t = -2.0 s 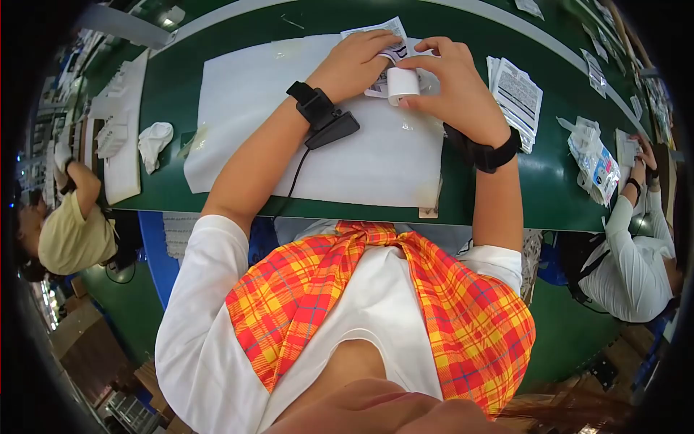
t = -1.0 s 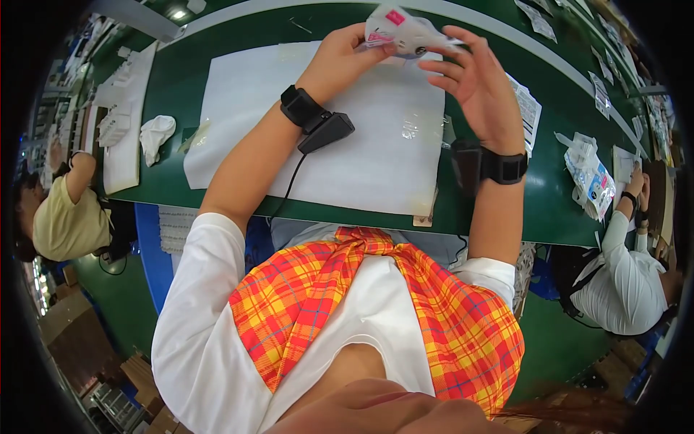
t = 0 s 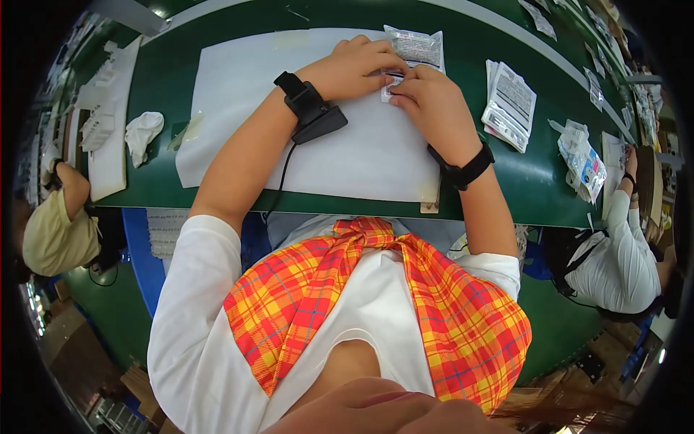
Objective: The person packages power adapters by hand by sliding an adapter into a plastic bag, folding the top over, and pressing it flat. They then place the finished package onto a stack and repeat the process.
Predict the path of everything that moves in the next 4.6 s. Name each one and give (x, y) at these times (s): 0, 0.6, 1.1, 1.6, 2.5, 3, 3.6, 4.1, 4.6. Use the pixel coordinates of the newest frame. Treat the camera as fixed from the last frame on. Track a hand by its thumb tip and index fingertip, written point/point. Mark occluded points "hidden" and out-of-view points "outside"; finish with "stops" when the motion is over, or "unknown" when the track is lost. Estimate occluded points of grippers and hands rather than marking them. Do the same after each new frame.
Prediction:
printed plastic bag: (413, 60) (419, 66) (425, 63) (413, 60) outside stops
printed plastic bag: hidden hidden hidden hidden (448, 54) (392, 65) (394, 60) (377, 58) (404, 59)
white power adapter: hidden hidden hidden hidden outside outside outside (402, 88) hidden
left hand: (380, 78)/(400, 70) (386, 88)/(394, 73) (388, 85)/(389, 71) (393, 80)/(387, 71) (383, 27)/(383, 10) (385, 87)/(403, 55) (388, 86)/(407, 65) (389, 79)/(399, 55) (398, 70)/(407, 41)
right hand: (401, 95)/(397, 85) (570, 208)/(567, 201) (497, 131)/(504, 119) (427, 65)/(430, 32) (449, 67)/(446, 54) (420, 173)/(403, 144) outside (421, 107)/(425, 64) (415, 80)/(420, 64)

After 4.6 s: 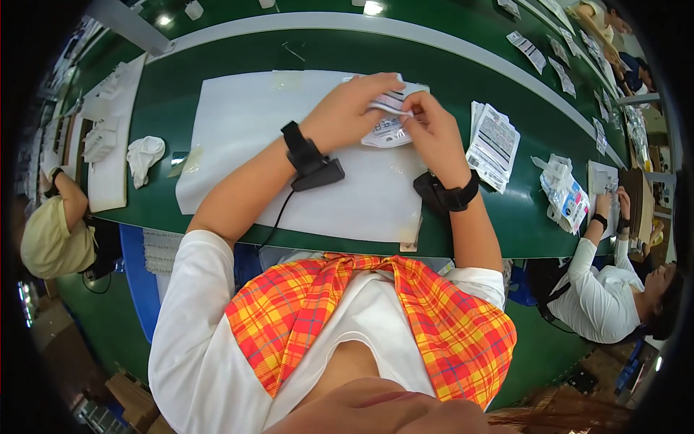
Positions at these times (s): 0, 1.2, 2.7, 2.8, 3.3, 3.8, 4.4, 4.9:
printed plastic bag: (390, 112) (383, 119) (401, 91) (402, 89) (541, 71) stops
printed plastic bag: hidden hidden hidden hidden (487, 147) (378, 116) stops
left hand: (387, 115)/(397, 85) (372, 121)/(384, 118) (383, 124)/(378, 111) (383, 118)/(378, 105) (378, 111)/(378, 103) (374, 100)/(384, 88) (359, 145)/(385, 108) (381, 126)/(392, 110)
right hand: (402, 124)/(408, 108) (425, 138)/(417, 130) (418, 110)/(429, 101) (431, 100)/(436, 96) (494, 157)/(498, 145) (383, 138)/(371, 121) (446, 76)/(445, 54) (442, 7)/(444, 0)

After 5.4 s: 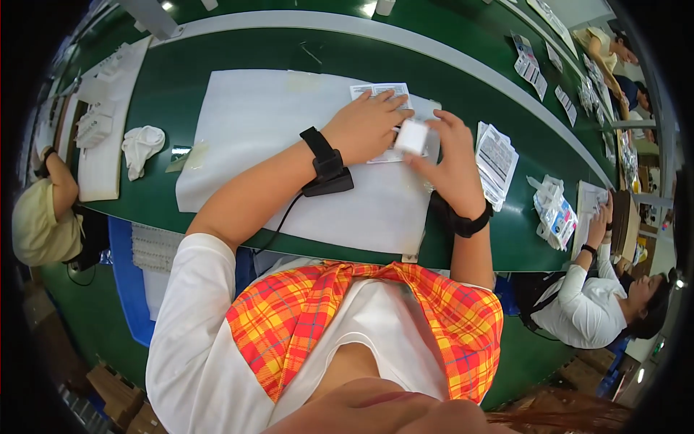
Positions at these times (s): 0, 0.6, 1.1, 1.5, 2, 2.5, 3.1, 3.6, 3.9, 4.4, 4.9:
printed plastic bag: (382, 119) (422, 137) (447, 122) (448, 116) (423, 146) (434, 152) (446, 153) (435, 148) (443, 126) (544, 69) (544, 69)
printed plastic bag: hidden hidden hidden hidden hidden hidden hidden hidden hidden (486, 168) (384, 122)
left hand: (394, 132)/(407, 114) (404, 130)/(410, 96) (410, 113)/(408, 104) (399, 94)/(407, 93) (384, 142)/(403, 135) (382, 141)/(403, 133) (396, 148)/(406, 133) (391, 148)/(393, 130) (393, 131)/(390, 122) (391, 126)/(390, 121) (384, 120)/(390, 112)
right hand: (417, 152)/(439, 111) (412, 130)/(420, 121) (425, 121)/(420, 114) (444, 119)/(434, 110) (401, 162)/(396, 152) (401, 160)/(399, 155) (527, 286)/(535, 280) (442, 137)/(454, 99) (449, 117)/(451, 83) (485, 172)/(492, 163) (387, 161)/(370, 144)

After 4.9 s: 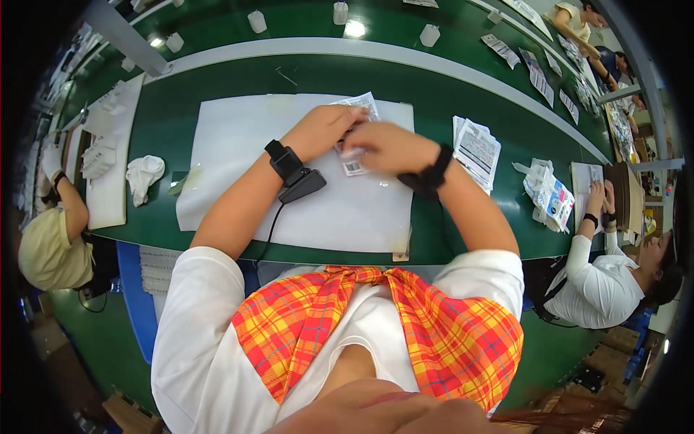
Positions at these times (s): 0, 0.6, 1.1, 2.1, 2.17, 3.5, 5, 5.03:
printed plastic bag: (358, 130) (359, 119) (339, 115) (348, 97) (354, 107) (366, 117) (397, 100) (411, 93)
white power adapter: (429, 35) (447, 38) (351, 102) (340, 119) (341, 126) hidden hidden hidden
left hand: (357, 128)/(364, 121) (359, 143)/(376, 125) (360, 140)/(374, 118) (367, 112)/(365, 91) (366, 109)/(363, 96) (345, 133)/(366, 124) (349, 127)/(341, 123) (348, 127)/(340, 123)
right hand: (364, 166)/(346, 153) (437, 35)/(457, 32) (387, 140)/(392, 105) (412, 103)/(401, 99) (399, 108)/(394, 105) (362, 144)/(363, 137) (420, 102)/(426, 78) (435, 92)/(444, 73)

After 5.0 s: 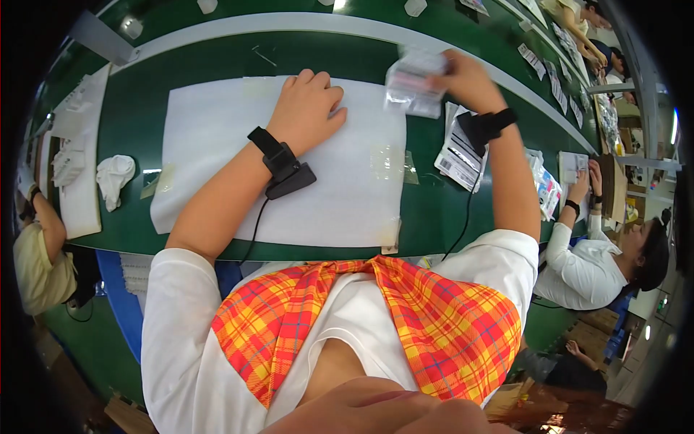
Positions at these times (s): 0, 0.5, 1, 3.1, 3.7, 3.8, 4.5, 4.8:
printed plastic bag: (416, 82) (521, 76) stops
printed plastic bag: hidden (461, 148) (344, 116) (380, 93) (354, 74) (361, 83) (376, 120) (376, 117)
white power adapter: (415, 7) (415, 7) (415, 7) hidden (331, 107) (338, 114) hidden hidden
left hand: (339, 111)/(331, 107) (342, 106)/(334, 104) (336, 109)/(348, 95) (353, 100)/(364, 77) (327, 60)/(334, 68) (337, 63)/(343, 73) (352, 135)/(364, 128) (354, 139)/(373, 127)
right hand: (434, 76)/(444, 56) (459, 159)/(465, 142) (354, 165)/(341, 152) (398, 105)/(395, 90) (392, 94)/(395, 80) (368, 97)/(370, 89) (386, 159)/(378, 147) (367, 157)/(366, 149)

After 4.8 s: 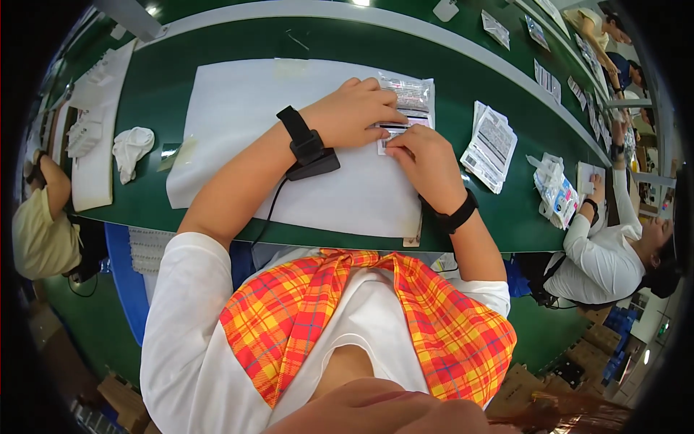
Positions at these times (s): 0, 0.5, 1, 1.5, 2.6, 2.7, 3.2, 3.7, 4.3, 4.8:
bunch of white power adapters: hidden hidden hidden hidden (422, 9) (411, 5) outside outside (199, 72) (202, 84)
left hand: (381, 132)/(401, 122) (379, 128)/(400, 118) (377, 136)/(395, 119) (380, 129)/(381, 112) (458, 304)/(514, 252) (446, 269)/(475, 248) (197, 217)/(201, 200) (218, 222)/(220, 213) (221, 202)/(212, 179) (221, 226)/(202, 196)
right hand: (394, 151)/(394, 143) (392, 150)/(391, 145) (535, 246)/(535, 245) (423, 119)/(439, 85) (417, 3)/outside outside outside outside (195, 82)/(192, 59) (389, 38)/(387, 6)

